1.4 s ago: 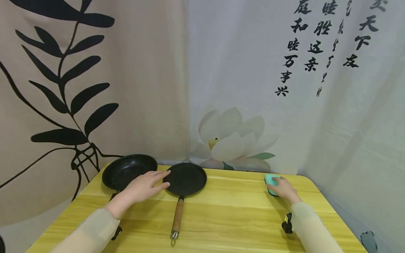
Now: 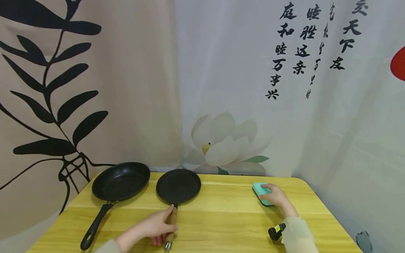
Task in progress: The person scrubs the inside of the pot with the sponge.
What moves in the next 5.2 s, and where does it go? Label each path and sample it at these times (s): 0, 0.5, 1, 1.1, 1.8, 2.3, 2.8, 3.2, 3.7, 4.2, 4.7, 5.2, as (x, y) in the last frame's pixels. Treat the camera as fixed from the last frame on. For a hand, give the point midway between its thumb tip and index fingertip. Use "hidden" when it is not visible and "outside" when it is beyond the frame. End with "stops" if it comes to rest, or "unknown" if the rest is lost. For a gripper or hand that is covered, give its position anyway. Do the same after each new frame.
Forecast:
small black pan with wooden handle: (178, 188) (178, 188) (179, 188) (181, 189) (197, 192) stops
turquoise sponge: (264, 194) (263, 194) (262, 194) (262, 195) (261, 195) (257, 194) (251, 190) (244, 184) (237, 184) (230, 181) (223, 190) (219, 196)
left hand: (173, 215) (173, 215) (176, 215) (178, 216) (194, 223) (198, 224) stops
right hand: (256, 190) (256, 192) (255, 192) (255, 192) (254, 192) (251, 191) (244, 186) (238, 182) (230, 183) (223, 182) (217, 190) (214, 196)

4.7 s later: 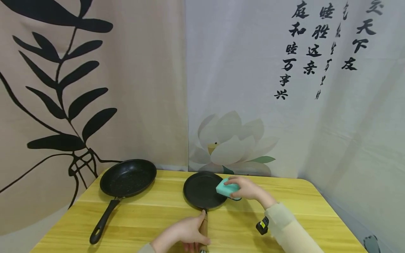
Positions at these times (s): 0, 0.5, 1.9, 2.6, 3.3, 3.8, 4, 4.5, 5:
turquoise sponge: (230, 190) (226, 196) (212, 198) (206, 198) (202, 196) (199, 194) (198, 192) (197, 190) (195, 187)
right hand: (223, 189) (220, 196) (206, 202) (200, 202) (196, 201) (192, 198) (191, 197) (189, 194) (188, 191)

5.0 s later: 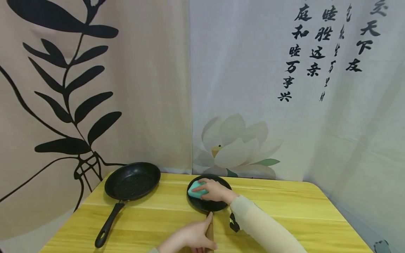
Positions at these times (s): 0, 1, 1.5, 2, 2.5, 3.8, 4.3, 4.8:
turquoise sponge: (199, 190) (201, 185) (209, 183) (214, 184) (216, 185) (216, 191) (218, 196) (217, 199)
right hand: (192, 194) (194, 188) (201, 184) (207, 183) (209, 185) (209, 191) (209, 196) (209, 201)

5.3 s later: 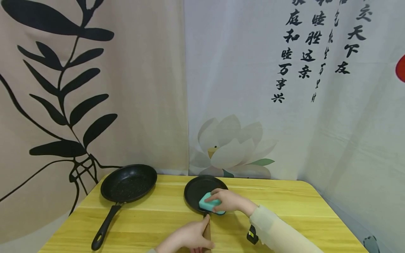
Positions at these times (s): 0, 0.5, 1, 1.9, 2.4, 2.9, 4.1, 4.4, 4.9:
turquoise sponge: (212, 203) (209, 202) (205, 200) (199, 197) (198, 195) (198, 196) (196, 189) stops
right hand: (205, 206) (202, 206) (197, 205) (192, 202) (190, 200) (192, 200) (189, 191) (189, 189) (191, 188)

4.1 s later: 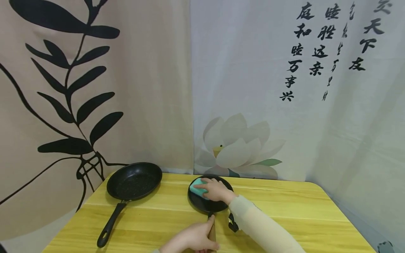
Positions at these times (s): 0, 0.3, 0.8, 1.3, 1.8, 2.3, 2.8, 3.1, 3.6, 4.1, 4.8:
turquoise sponge: (201, 188) (202, 187) (203, 186) (205, 185) (210, 184) (215, 185) (216, 187) (216, 189) (217, 192) (215, 196) (211, 198)
right hand: (194, 191) (194, 189) (196, 187) (198, 186) (203, 185) (208, 186) (210, 187) (210, 190) (209, 194) (208, 197) (204, 200)

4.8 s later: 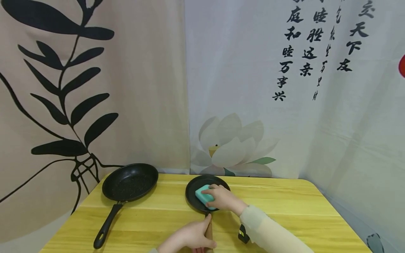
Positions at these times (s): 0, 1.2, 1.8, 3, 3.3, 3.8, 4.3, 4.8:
turquoise sponge: (207, 197) (198, 192) (198, 188) (208, 184) (210, 185) (212, 187) (211, 190) (210, 193)
right hand: (200, 199) (189, 194) (191, 190) (201, 185) (204, 185) (204, 188) (204, 191) (204, 195)

